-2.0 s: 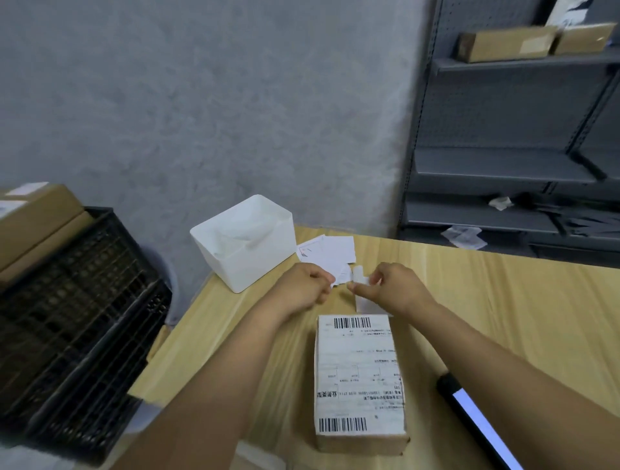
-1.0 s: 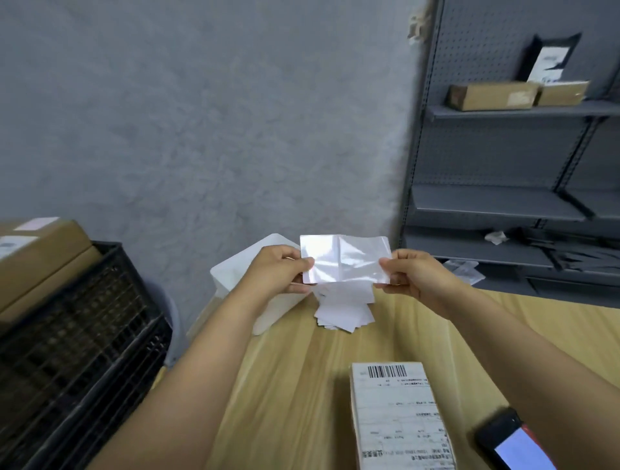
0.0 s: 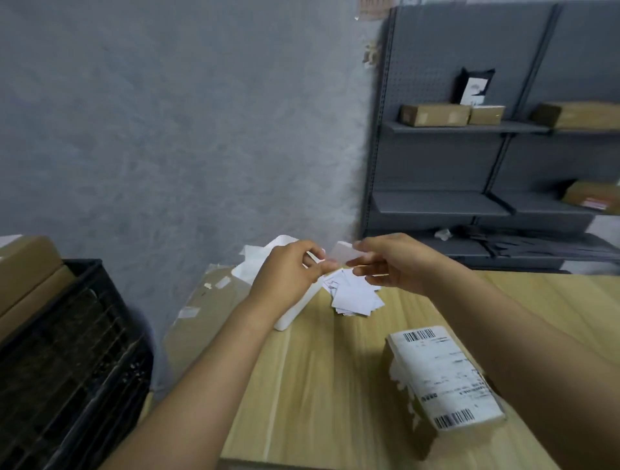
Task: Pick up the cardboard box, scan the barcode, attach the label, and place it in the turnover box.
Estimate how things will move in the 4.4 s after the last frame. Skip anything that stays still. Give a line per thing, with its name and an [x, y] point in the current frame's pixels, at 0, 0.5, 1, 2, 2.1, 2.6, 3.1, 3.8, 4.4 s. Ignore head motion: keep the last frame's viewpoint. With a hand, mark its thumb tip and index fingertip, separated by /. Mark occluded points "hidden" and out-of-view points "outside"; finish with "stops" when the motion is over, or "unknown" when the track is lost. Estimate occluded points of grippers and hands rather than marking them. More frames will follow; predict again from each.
narrow cardboard box with shipping label: [444, 388] [444, 388] [444, 388] [444, 388] [425, 386] [332, 394] outside outside outside
white sticker with red stamp: [344, 254] [427, 303] [430, 358] [438, 367] [433, 369] [335, 382] outside outside outside
left hand: [337, 261]/[325, 260] [408, 289]/[401, 297] [409, 364]/[406, 363] [435, 379]/[416, 347] [414, 379]/[394, 355] [297, 404]/[294, 390] outside outside outside
right hand: [353, 244]/[349, 255] [439, 308]/[430, 294] [448, 358]/[436, 331] [461, 389]/[438, 357] [466, 386]/[449, 353] [375, 420]/[362, 375] outside outside outside

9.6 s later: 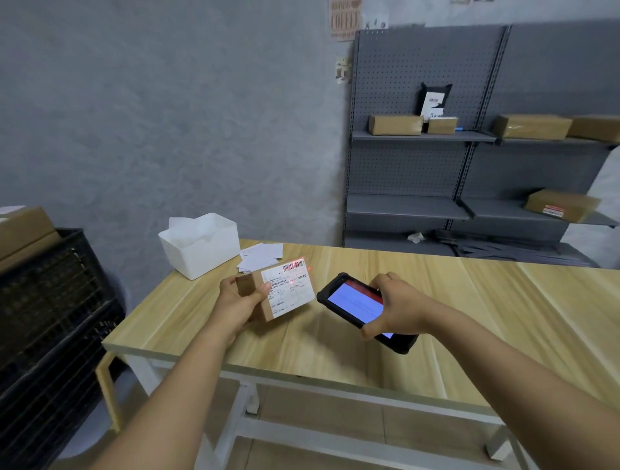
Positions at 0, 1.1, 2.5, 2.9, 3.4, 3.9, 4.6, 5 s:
square cardboard box with shipping label: [282, 289] [273, 311] [270, 307] stops
black handheld barcode scanner: [366, 311] [378, 342] hidden hidden [374, 349] stops
white sticker with red stamp: hidden hidden [257, 263] [261, 253] [270, 252] [277, 248] [288, 261] [290, 264]
folded glossy backing sheet with a sticker: hidden hidden [227, 239] [229, 229] [240, 228] [246, 224] [260, 239] [261, 240]
left hand: [268, 284]/[240, 276] [249, 291]/[251, 315] [244, 261]/[244, 254] [253, 252]/[249, 251] [256, 240]/[255, 251] [254, 256]/[260, 248] [246, 250]/[246, 245] [265, 250]/[266, 248]
right hand: [359, 329]/[368, 292] [360, 355]/[383, 322] [256, 260]/[264, 252] [264, 246]/[269, 248] [271, 250]/[278, 247] [274, 240]/[281, 244] [289, 251]/[296, 256] [288, 249]/[293, 252]

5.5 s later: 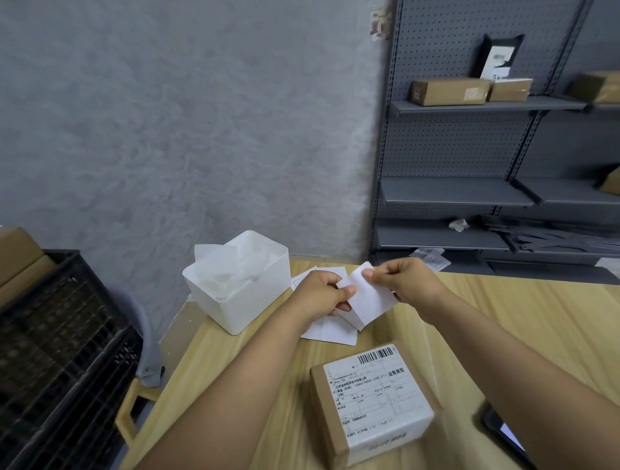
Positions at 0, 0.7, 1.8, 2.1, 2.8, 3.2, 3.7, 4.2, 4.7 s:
white sticker with red stamp: [369, 293] [387, 280] [377, 280] [389, 275] [375, 273] [365, 335] [369, 392] [372, 397] [364, 394]
folded glossy backing sheet with a sticker: [367, 295] [379, 285] [339, 294] [331, 307] [345, 364] stops
left hand: [354, 286]/[352, 291] [355, 256]/[357, 274] [312, 286]/[325, 276] [318, 291]/[322, 277] [367, 282]/[371, 281] [342, 336]/[340, 353] [348, 394]/[333, 382] [350, 397]/[336, 389] [349, 386]/[349, 363]
right hand: [361, 272]/[373, 288] [379, 250]/[389, 269] [391, 268]/[398, 281] [403, 263]/[406, 272] [396, 283]/[392, 296] [389, 328]/[400, 345] [392, 389]/[423, 402] [394, 392]/[420, 401] [385, 385]/[368, 365]

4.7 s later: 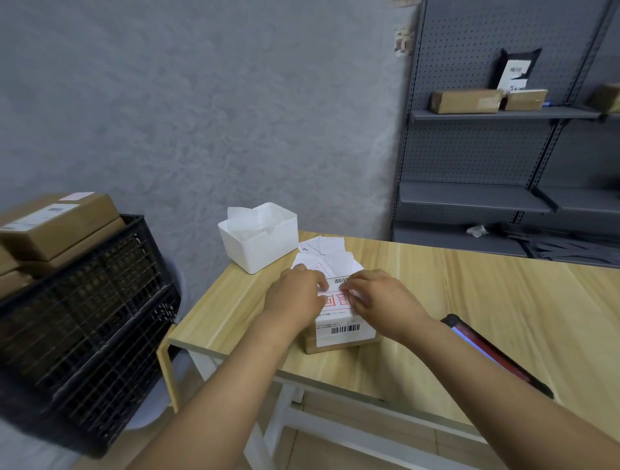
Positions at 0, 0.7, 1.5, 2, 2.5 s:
square cardboard box with shipping label: [340, 316] [332, 310] [23, 315] outside outside
white sticker with red stamp: [334, 299] [327, 298] [1, 305] outside outside
left hand: [323, 291]/[326, 280] [292, 295]/[295, 302] outside outside outside
right hand: [348, 292]/[340, 283] [359, 284]/[363, 279] [37, 284]/[55, 273] outside outside

